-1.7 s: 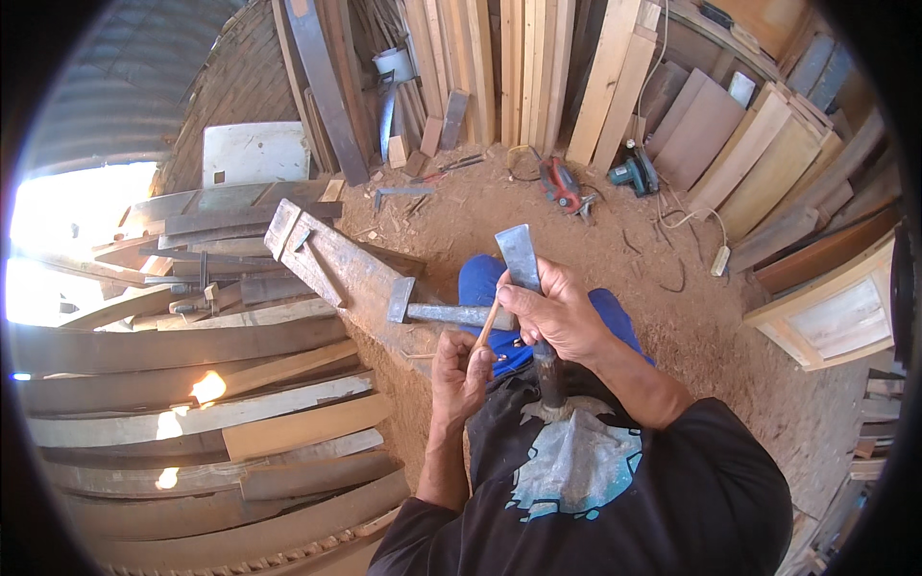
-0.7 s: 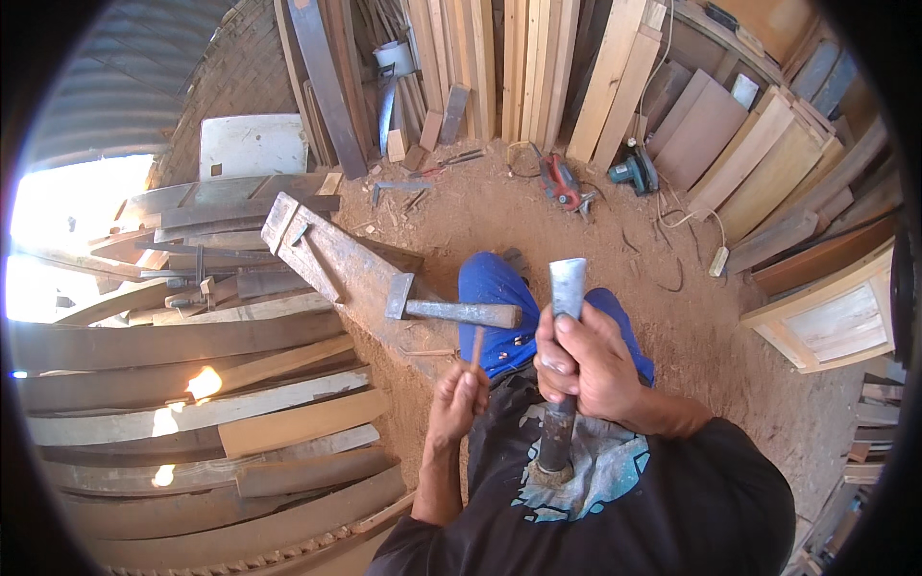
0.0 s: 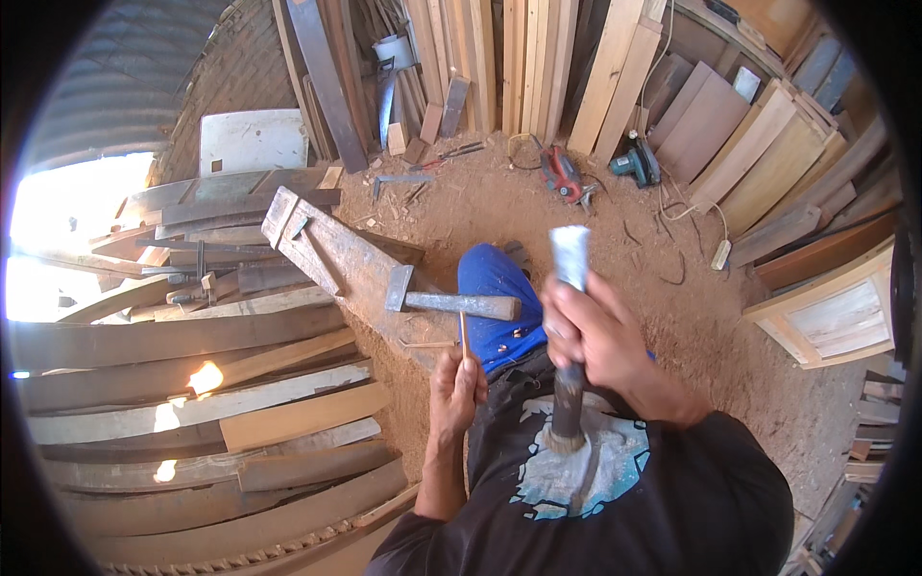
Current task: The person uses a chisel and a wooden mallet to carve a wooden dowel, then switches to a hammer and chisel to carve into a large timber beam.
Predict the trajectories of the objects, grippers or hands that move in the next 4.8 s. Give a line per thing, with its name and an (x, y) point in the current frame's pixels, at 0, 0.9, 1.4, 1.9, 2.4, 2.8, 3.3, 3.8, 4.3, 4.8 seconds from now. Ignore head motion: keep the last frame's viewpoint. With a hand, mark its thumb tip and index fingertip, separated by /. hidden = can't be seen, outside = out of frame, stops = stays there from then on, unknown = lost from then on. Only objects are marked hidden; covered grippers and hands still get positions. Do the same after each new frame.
wide chisel with dark handle: (569, 338) (501, 379) (578, 351) (552, 280) (513, 365) (547, 363) (497, 378) (571, 346) (532, 294) (500, 376)
thin tapered wooden dowel: (464, 338) (471, 275) (505, 350) (507, 292) (475, 256) (508, 315) (467, 242) (475, 333) (497, 289) (472, 245)
left hand: (471, 356)/(481, 363) (462, 308)/(480, 306) (488, 362)/(498, 364) (497, 319)/(510, 321) (465, 295)/(492, 305) (484, 340)/(494, 353) (444, 279)/(466, 295) (453, 347)/(479, 366) (472, 311)/(507, 326) (446, 278)/(468, 292)
right hand: (564, 286)/(551, 298) (479, 329)/(466, 338) (574, 297)/(557, 303) (517, 260)/(520, 262) (500, 301)/(486, 309) (543, 310)/(529, 324) (475, 328)/(465, 342) (571, 295)/(556, 306) (504, 257)/(496, 263) (475, 325)/(466, 336)

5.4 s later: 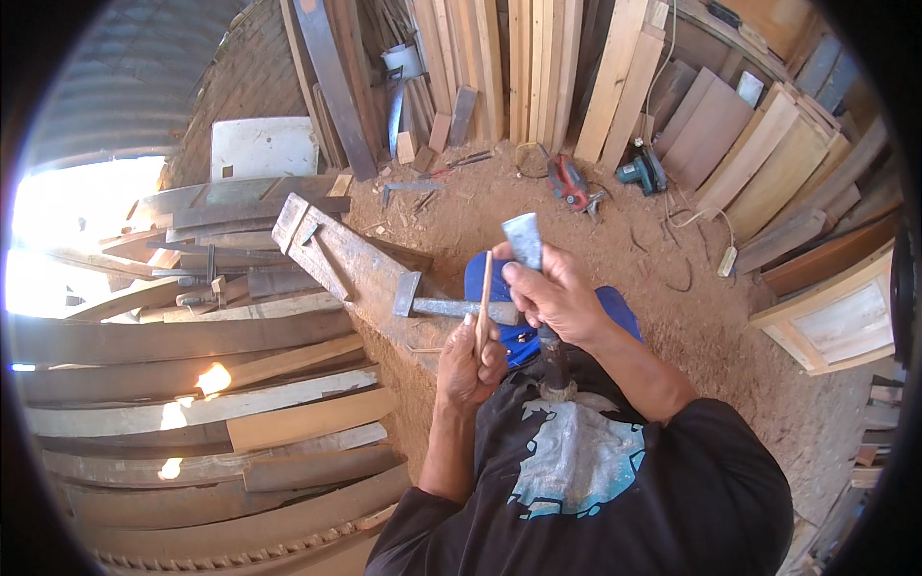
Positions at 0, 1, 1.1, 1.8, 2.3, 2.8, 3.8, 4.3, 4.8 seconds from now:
wide chisel with dark handle: (540, 307) (547, 360) (552, 333) (570, 299) (625, 340) (637, 337) (645, 331) (634, 321) (626, 323)
thin tapered wooden dowel: (484, 300) (496, 328) (474, 326) (518, 319) (571, 313) hidden hidden hidden hidden
left hand: (462, 317)/(491, 332) (467, 348)/(493, 364) (455, 340)/(485, 353) (488, 316)/(484, 322) (526, 300)/(517, 292) (473, 313)/(474, 311) (429, 343)/(431, 345) (428, 343)/(429, 346) (444, 350)/(436, 355)
right hand: (518, 264)/(510, 268) (541, 306)/(529, 314) (548, 276)/(535, 282) (552, 312)/(552, 313) (596, 315)/(600, 322) (613, 316)/(617, 320) (625, 311)/(628, 319) (616, 305)/(624, 301) (609, 308)/(618, 306)

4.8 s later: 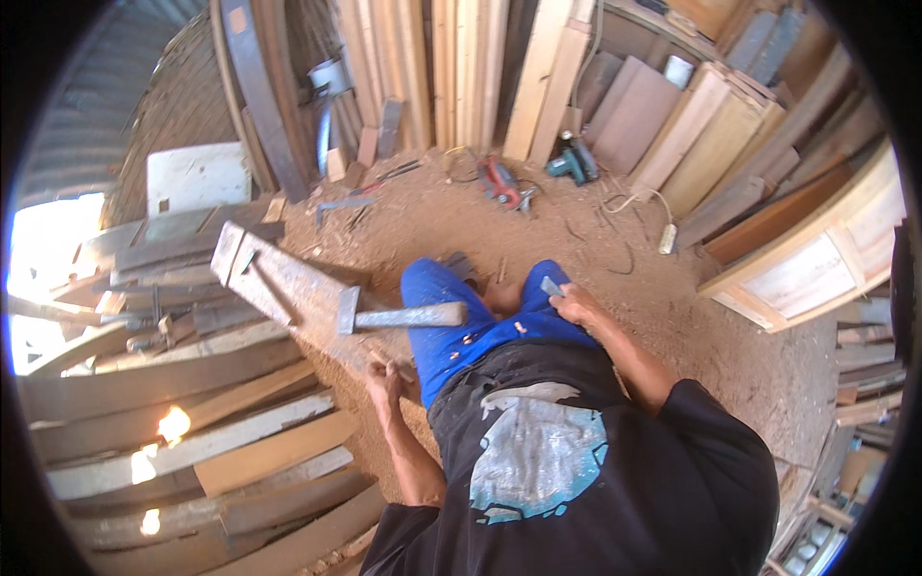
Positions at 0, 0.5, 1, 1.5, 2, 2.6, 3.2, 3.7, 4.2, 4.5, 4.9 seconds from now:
wide chisel with dark handle: (573, 311) (572, 307) (568, 311) (513, 284) (476, 307) (395, 305) (335, 304) (337, 307) (338, 302) (347, 298) (407, 319)
large dark wooden mallet: (392, 317) (392, 317) (392, 317) (392, 317) (377, 314) (344, 311) stops
short light wooden board: hidden hidden hidden (344, 355) (344, 355) (344, 355) (344, 355) (331, 363) (314, 374) (298, 399) (320, 389)
left hand: (394, 362)/(387, 368) (388, 358)/(383, 368) (389, 357)/(386, 366) (387, 354)/(372, 359) (388, 314)/(388, 317) (346, 352)/(334, 358) (381, 372)/(386, 371) (381, 375)/(383, 375) (339, 403)/(328, 407) (334, 443)/(321, 450) (336, 442)/(324, 443)
right hand: (554, 299)/(563, 295) (557, 301)/(567, 298) (552, 308)/(560, 306) (474, 276)/(482, 265) (435, 320)/(442, 291) (332, 311)/(342, 293) (333, 322)/(335, 301) (332, 329)/(333, 305) (331, 321)/(333, 293) (336, 312)/(345, 296) (358, 317)/(370, 305)

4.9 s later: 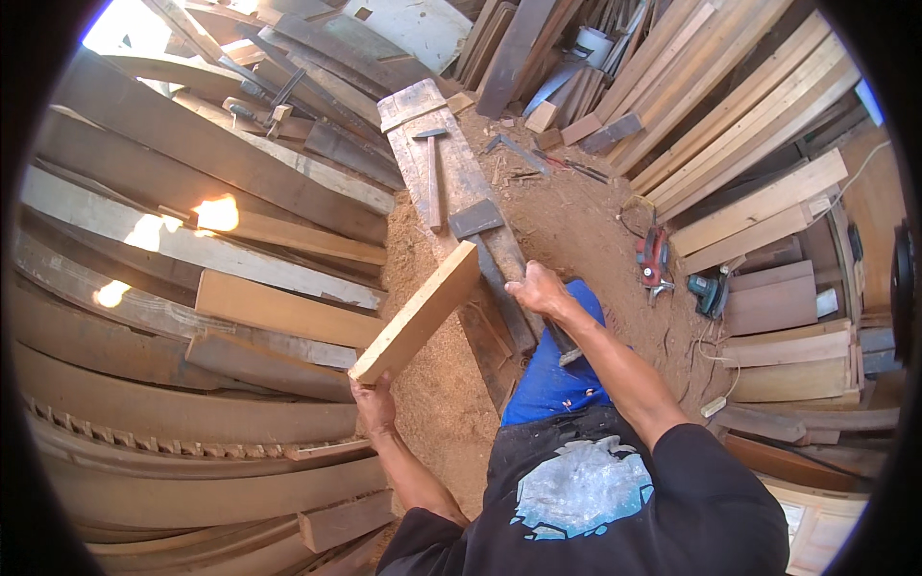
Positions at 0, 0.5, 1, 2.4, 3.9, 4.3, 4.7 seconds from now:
wide chisel with dark handle: (550, 323) (526, 291) (526, 282) (597, 389) (447, 230) (511, 211) (495, 210)
large dark wooden mallet: (490, 262) (490, 262) (490, 262) (610, 286) (544, 365) stops
short light wooden board: (418, 312) (417, 309) (424, 296) (485, 289) (472, 284) (480, 284) (482, 284)
left hand: (388, 369)/(371, 359) (376, 351)/(361, 342) (344, 322)/(355, 319) (611, 380)/(631, 360) (483, 233)/(476, 218) (542, 201)/(528, 179) (533, 192)/(518, 178)
right hand: (513, 284)/(525, 280) (511, 306)/(513, 264) (510, 303)/(518, 263) (623, 298)/(599, 296) (535, 268)/(526, 247) stops

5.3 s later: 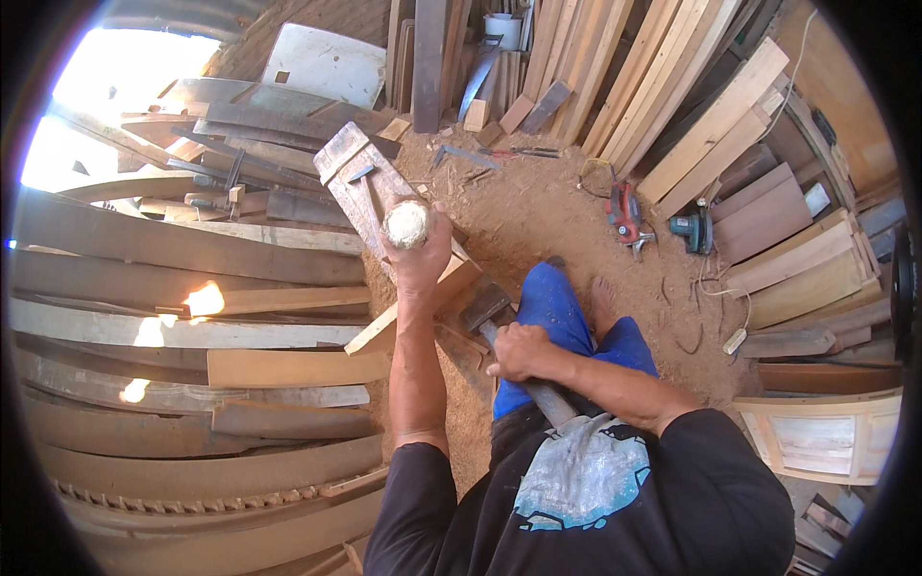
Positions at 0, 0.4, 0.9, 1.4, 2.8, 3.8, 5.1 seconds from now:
wide chisel with dark handle: (411, 233) (409, 228) (415, 227) (405, 228) (435, 253) (436, 257) (374, 248)
large dark wooden mallet: (516, 350) (559, 340) (721, 40) (461, 144) (546, 345) (511, 363) (511, 363)
narrow split wood strip: hidden hidden hidden hidden hidden (543, 220) (449, 254)
left hand: (431, 206)/(427, 207) (438, 208)/(416, 197) (447, 206)/(435, 201) (432, 208)/(424, 205) (455, 234)/(447, 237) (454, 234)/(446, 236) (403, 209)/(389, 207)
right hand: (494, 357)/(509, 333) (545, 345)/(545, 324) unknown

